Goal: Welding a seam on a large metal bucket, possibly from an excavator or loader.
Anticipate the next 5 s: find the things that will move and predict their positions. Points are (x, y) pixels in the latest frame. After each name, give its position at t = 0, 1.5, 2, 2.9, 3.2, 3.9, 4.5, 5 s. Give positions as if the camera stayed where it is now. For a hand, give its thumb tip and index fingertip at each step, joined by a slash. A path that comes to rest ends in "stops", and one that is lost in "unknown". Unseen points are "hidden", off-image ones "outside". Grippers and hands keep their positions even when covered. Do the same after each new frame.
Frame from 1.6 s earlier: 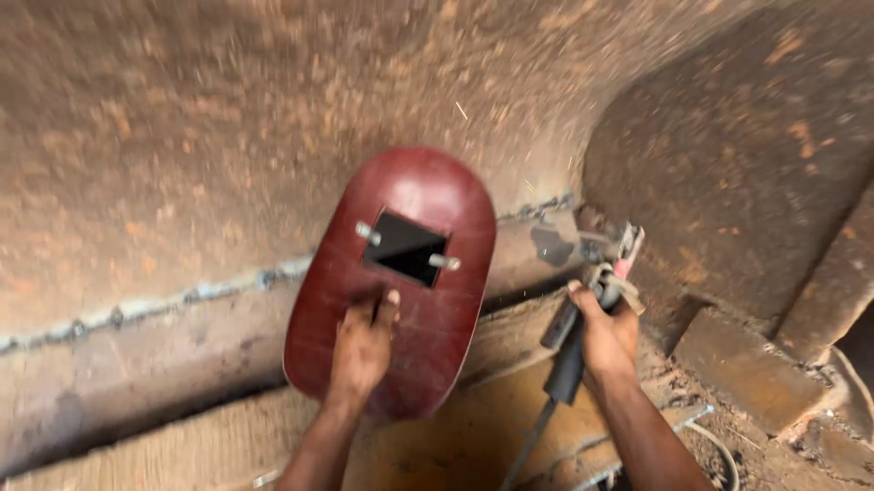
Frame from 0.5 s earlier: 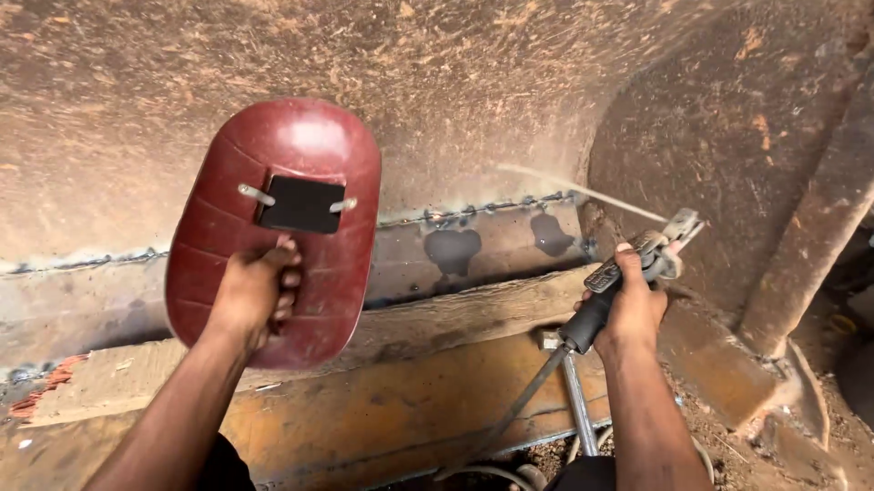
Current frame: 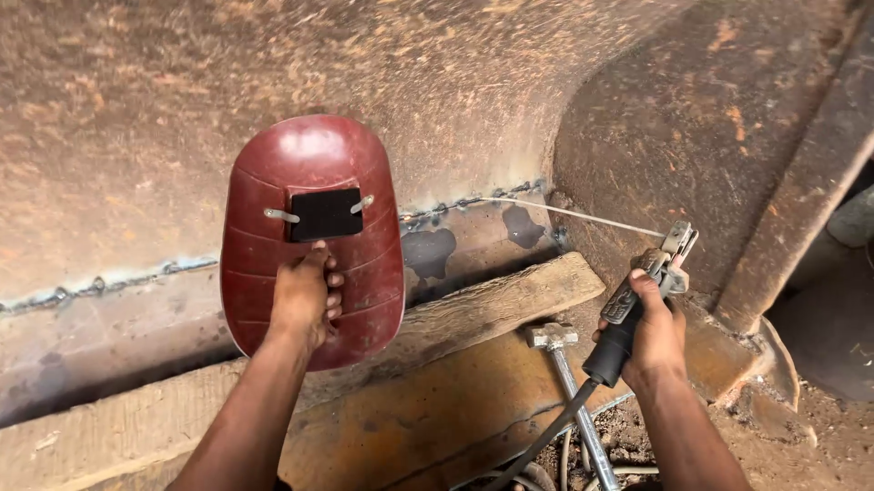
red welding face shield: (314, 241) (318, 235) (362, 240) (427, 262) (431, 264) stops
electrode holder with welding rod: (642, 297) (555, 227) (542, 227) (545, 227) (547, 229) (551, 228) stops
left hand: (320, 241)/(329, 265) (322, 247)/(331, 273) (362, 256)/(369, 283) (422, 274)/(422, 299) (425, 275)/(424, 302) stops
right hand: (633, 274)/(636, 290) (526, 234)/(550, 228) (514, 235)/(539, 230) (518, 237)/(542, 231) stops

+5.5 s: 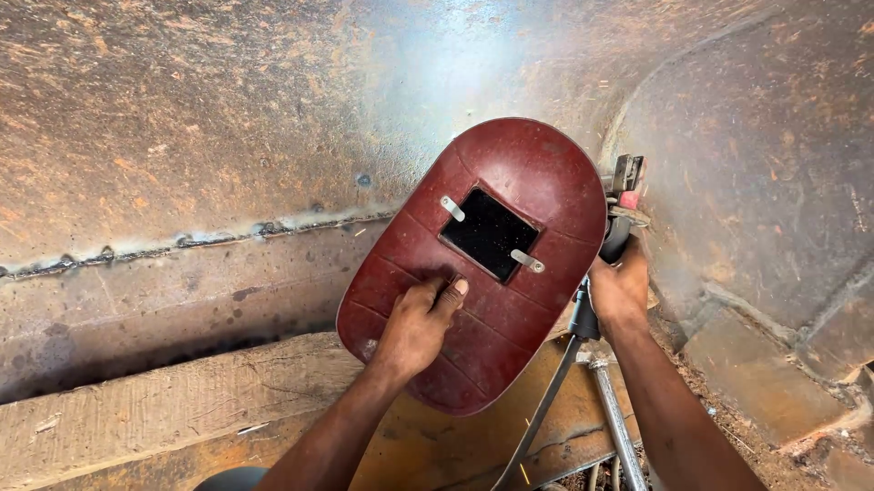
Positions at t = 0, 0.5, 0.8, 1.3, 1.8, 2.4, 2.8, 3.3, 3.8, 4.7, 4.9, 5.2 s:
red welding face shield: (474, 263) (463, 255) (375, 200) (365, 202) (393, 211) (483, 259) (482, 257) (484, 256) (484, 253) stops
left hand: (464, 281)/(454, 312) (453, 276)/(447, 301) (381, 234)/(391, 262) (368, 233)/(380, 266) (391, 247)/(399, 273) (469, 282)/(463, 310) (469, 280)/(461, 312) (470, 280)/(465, 309) (470, 277)/(461, 310) (471, 276)/(463, 312) (471, 275)/(463, 310) (467, 274)/(464, 302)
right hand: (581, 240)/(600, 235) (581, 248)/(605, 239) (594, 245)/(622, 233) (580, 244)/(606, 238) (575, 244)/(604, 237) (584, 249)/(613, 223) (589, 249)/(621, 223) (582, 250)/(615, 223) (586, 249)/(615, 219) (583, 247)/(609, 226) stops

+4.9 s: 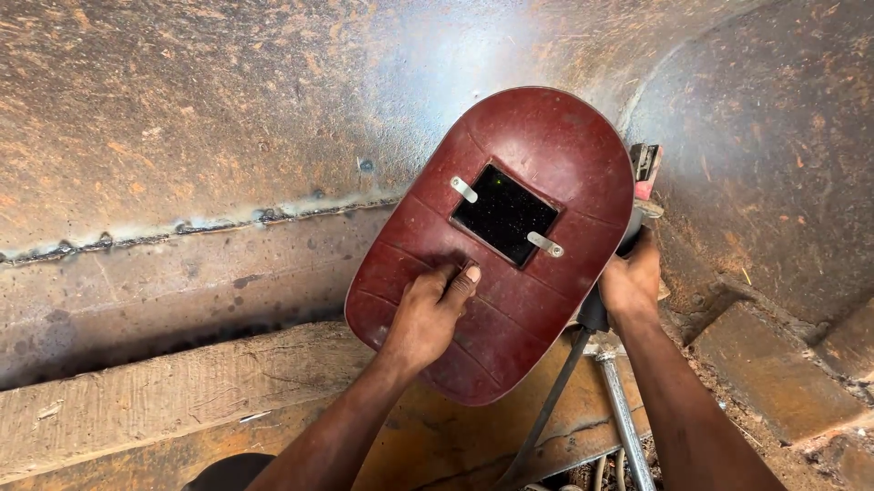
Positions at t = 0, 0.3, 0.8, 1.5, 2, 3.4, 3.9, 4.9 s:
red welding face shield: (492, 243) (489, 241) (371, 167) (454, 210) (503, 251) (500, 241) stops
electrode holder with welding rod: (639, 221) (632, 225) (629, 223) (621, 225) (651, 157) stops
left hand: (477, 267)/(468, 303) (472, 266)/(469, 295) (375, 212)/(385, 248) (434, 252)/(440, 249) (481, 275)/(465, 304) (478, 268)/(463, 304) stops
right hand: (589, 240)/(617, 219) (592, 238)/(618, 222) (593, 230)/(616, 224) (587, 234)/(609, 231) (595, 232)/(606, 226) (597, 237)/(624, 238) (597, 228)/(605, 217) (589, 237)/(619, 235)

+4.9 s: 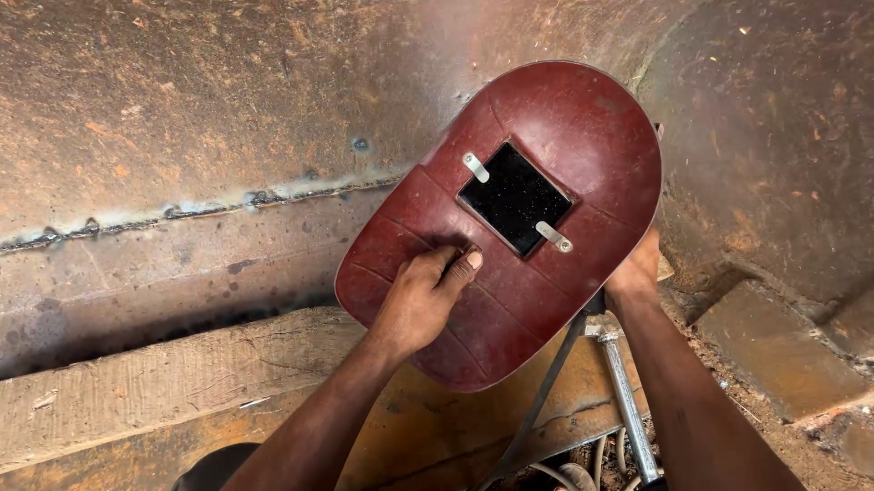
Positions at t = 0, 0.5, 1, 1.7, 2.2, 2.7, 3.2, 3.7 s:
red welding face shield: (501, 225) (366, 141) (349, 144) (356, 143) (422, 167) (486, 209) (397, 145) (361, 139)
electrode holder with welding rod: (660, 132) (666, 204) (683, 210) (639, 202) (631, 204) (649, 195) (740, 197) (828, 236)
left hand: (477, 255)/(465, 289) (368, 194)/(383, 217) (354, 189)/(368, 225) (360, 187)/(374, 225) (409, 213)/(416, 228) (464, 246)/(452, 272) (394, 202)/(404, 224) (370, 191)/(384, 226)
right hand: (594, 222)/(625, 221) (626, 208)/(653, 202) (652, 207)/(669, 209) (602, 207)/(626, 200) (593, 211)/(617, 205) (593, 204)/(633, 199) (711, 192)/(729, 189) (818, 217)/(821, 228)

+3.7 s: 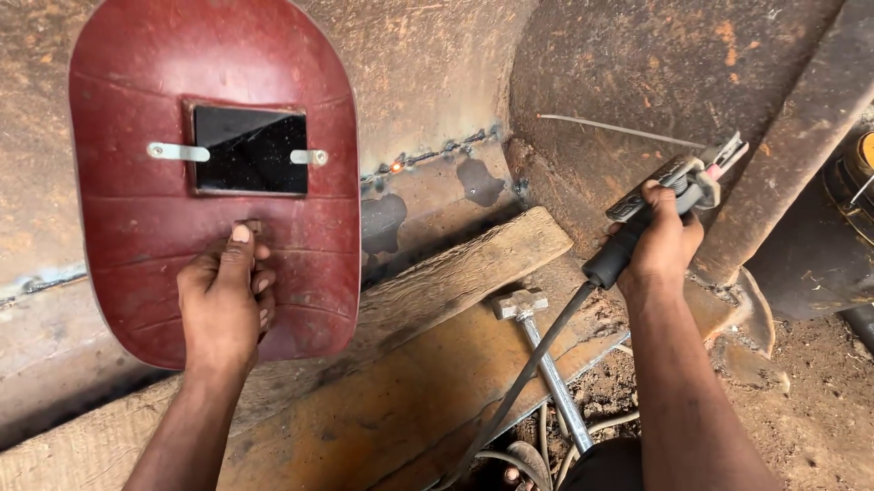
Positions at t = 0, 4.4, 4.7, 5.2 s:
red welding face shield: (218, 177) (299, 304) (392, 179) (429, 156)
electrode holder with welding rod: (662, 202) outside (661, 228) (619, 212)
left hand: (240, 228)/(264, 261) (305, 421)/(314, 381) (433, 231)/(432, 239) (453, 194)/(448, 219)
right hand: (651, 187)/(658, 196) (850, 455)/(856, 428) (641, 276)/(700, 203) (594, 245)/(629, 204)

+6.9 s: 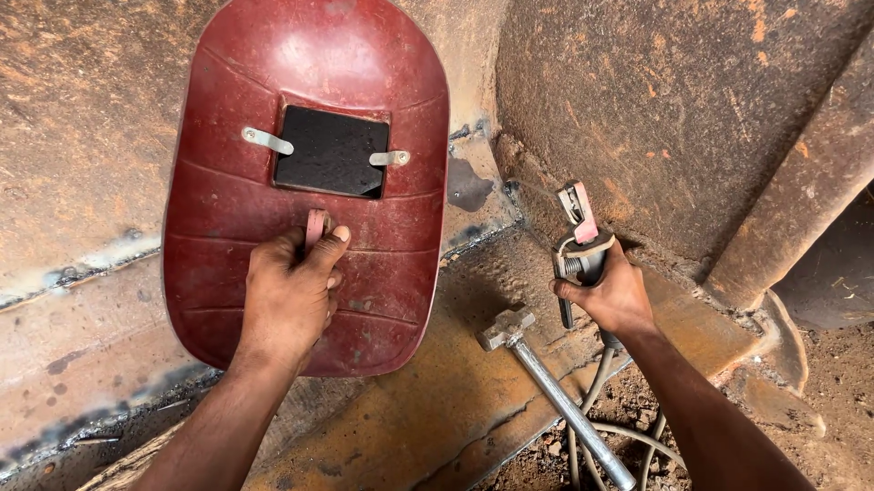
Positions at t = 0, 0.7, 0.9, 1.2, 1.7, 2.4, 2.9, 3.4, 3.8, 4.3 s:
red welding face shield: (309, 185) (321, 188) (322, 188) (320, 189) (322, 190) (330, 193) (381, 208) (508, 266) stops
left hand: (343, 234)/(345, 256) (351, 236)/(350, 264) (352, 237)/(352, 263) (351, 238)/(350, 264) (353, 241)/(352, 264) (358, 245)/(356, 273) (397, 261)/(394, 269) (484, 310)/(471, 293) (495, 316)/(468, 330) (486, 313)/(457, 331)
right hand: (556, 287)/(594, 251) (553, 287)/(590, 251) (553, 287)/(590, 249) (552, 287)/(589, 249) (552, 287)/(589, 250) (552, 289)/(590, 251) (552, 290)/(590, 253) (555, 289)/(592, 252) (549, 290)/(583, 252) (543, 333)/(572, 294)

